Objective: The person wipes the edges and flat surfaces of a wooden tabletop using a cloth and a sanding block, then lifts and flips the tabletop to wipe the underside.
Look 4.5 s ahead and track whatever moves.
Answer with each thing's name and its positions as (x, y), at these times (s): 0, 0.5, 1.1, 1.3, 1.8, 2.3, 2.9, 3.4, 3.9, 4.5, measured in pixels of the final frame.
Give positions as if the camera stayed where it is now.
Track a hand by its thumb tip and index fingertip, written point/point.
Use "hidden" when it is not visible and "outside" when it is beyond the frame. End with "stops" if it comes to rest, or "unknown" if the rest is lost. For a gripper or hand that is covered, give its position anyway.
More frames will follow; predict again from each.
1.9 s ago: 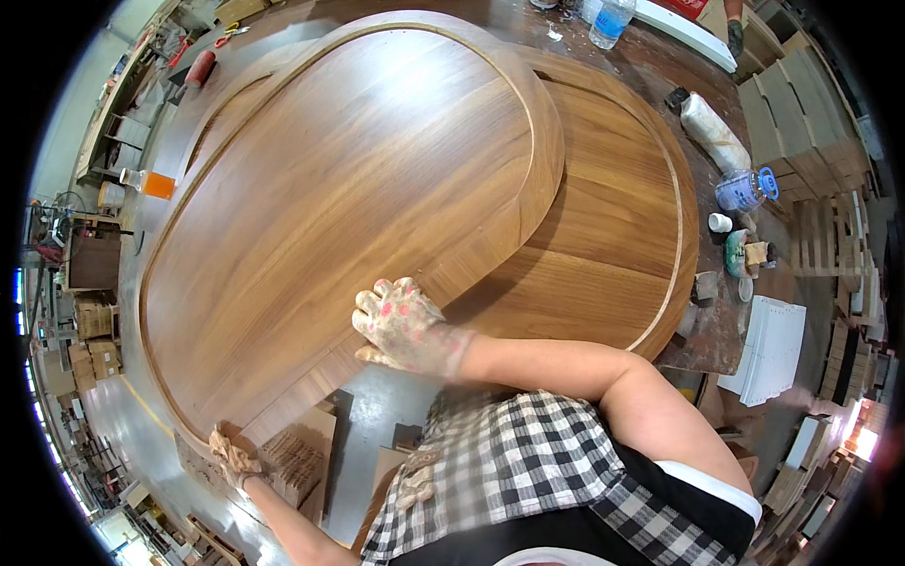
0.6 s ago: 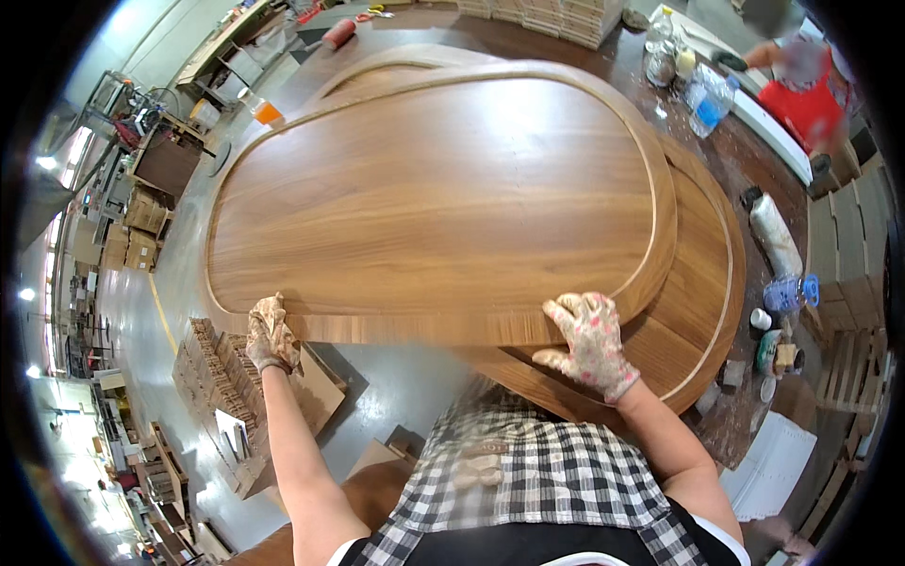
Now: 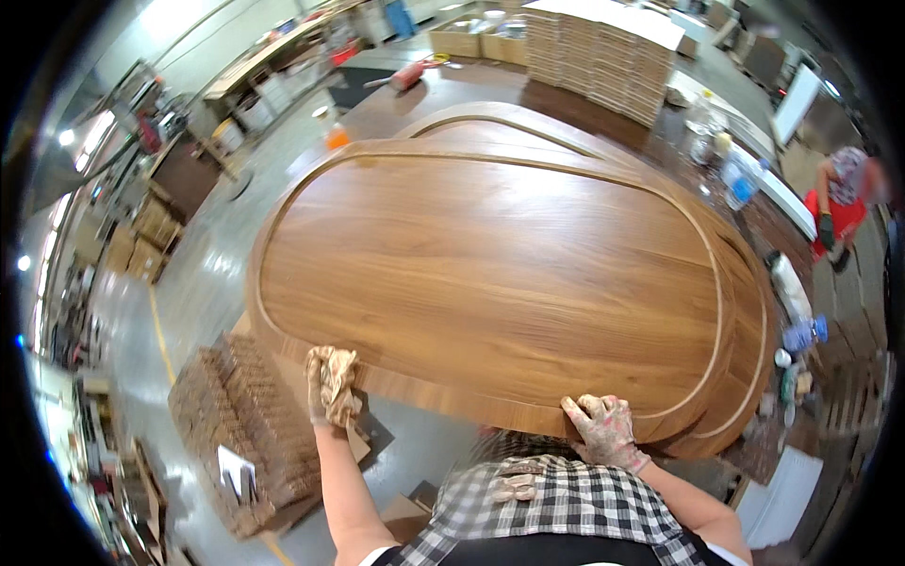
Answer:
oval wooden tabletop: (488, 280) (501, 303) (554, 487) (727, 392) (587, 93) (663, 122) (672, 177) (601, 274) (586, 256) (571, 278)
tan wiping cloth: (337, 382) (345, 405) (267, 462) (258, 320) (293, 150) (282, 168) (305, 152) (352, 172) (358, 164) (415, 151)
left hand: (311, 359)/(327, 349) (321, 378)/(335, 368) (259, 446)/(221, 408) (278, 250)/(220, 188) (283, 128)/(261, 115) (306, 130)/(295, 120) (318, 117)/(320, 109) (357, 170)/(375, 151) (347, 139)/(351, 139) (402, 134)/(402, 117)
right hand: (574, 439)/(567, 405) (569, 448)/(558, 417) outside/(711, 519) unknown

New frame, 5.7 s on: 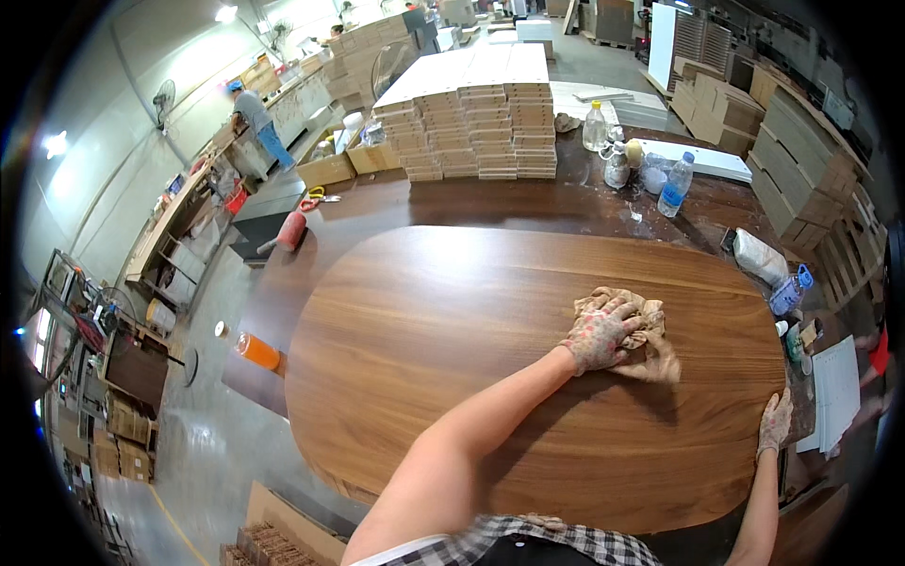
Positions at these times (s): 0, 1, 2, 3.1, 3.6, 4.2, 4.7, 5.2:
oval wooden tabletop: (530, 368) (600, 367) (583, 375) (529, 366) (533, 363) (590, 376) (598, 362) (571, 358)
tan wiping cloth: (632, 330) (613, 239) (609, 252) (383, 422) (332, 418) (525, 390) (693, 481) (538, 219)
left hand: (627, 353)/(643, 313) (598, 233)/(593, 222) (605, 248)/(606, 233) (395, 438)/(377, 404) (326, 432)/(311, 415) (520, 391)/(518, 360) (684, 492)/(706, 466) (534, 220)/(524, 206)
right hand: (777, 396)/(788, 389) (761, 392)/(777, 376) (761, 392)/(772, 378) (776, 386)/(785, 379) (766, 379)/(773, 367) (781, 397)/(782, 382) (782, 406)/(780, 393) (779, 402)/(778, 389)

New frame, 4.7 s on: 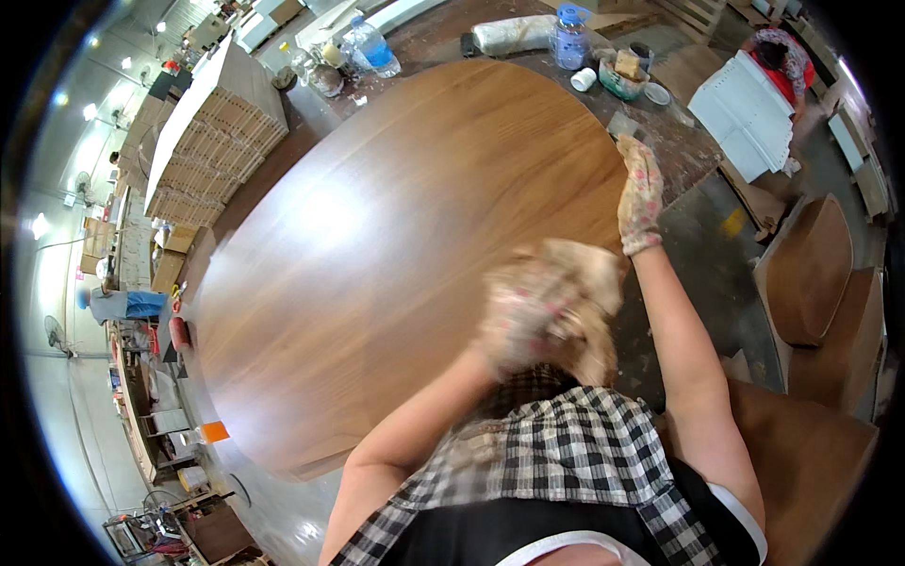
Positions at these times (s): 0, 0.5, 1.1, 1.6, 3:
oval wooden tabletop: (403, 248) (381, 262) (411, 243) stops
tan wiping cloth: (566, 300) (276, 186) (423, 110) (530, 202) (478, 212)
left hand: (564, 318)/(570, 276) (273, 189)/(261, 186) (414, 116)/(399, 96) (519, 218)/(522, 179) (485, 227)/(475, 191)
right hand: (635, 156)/(625, 144) (628, 154)/(620, 141) (634, 172)/(614, 156) (709, 205)/(700, 188) (686, 240)/(677, 223)

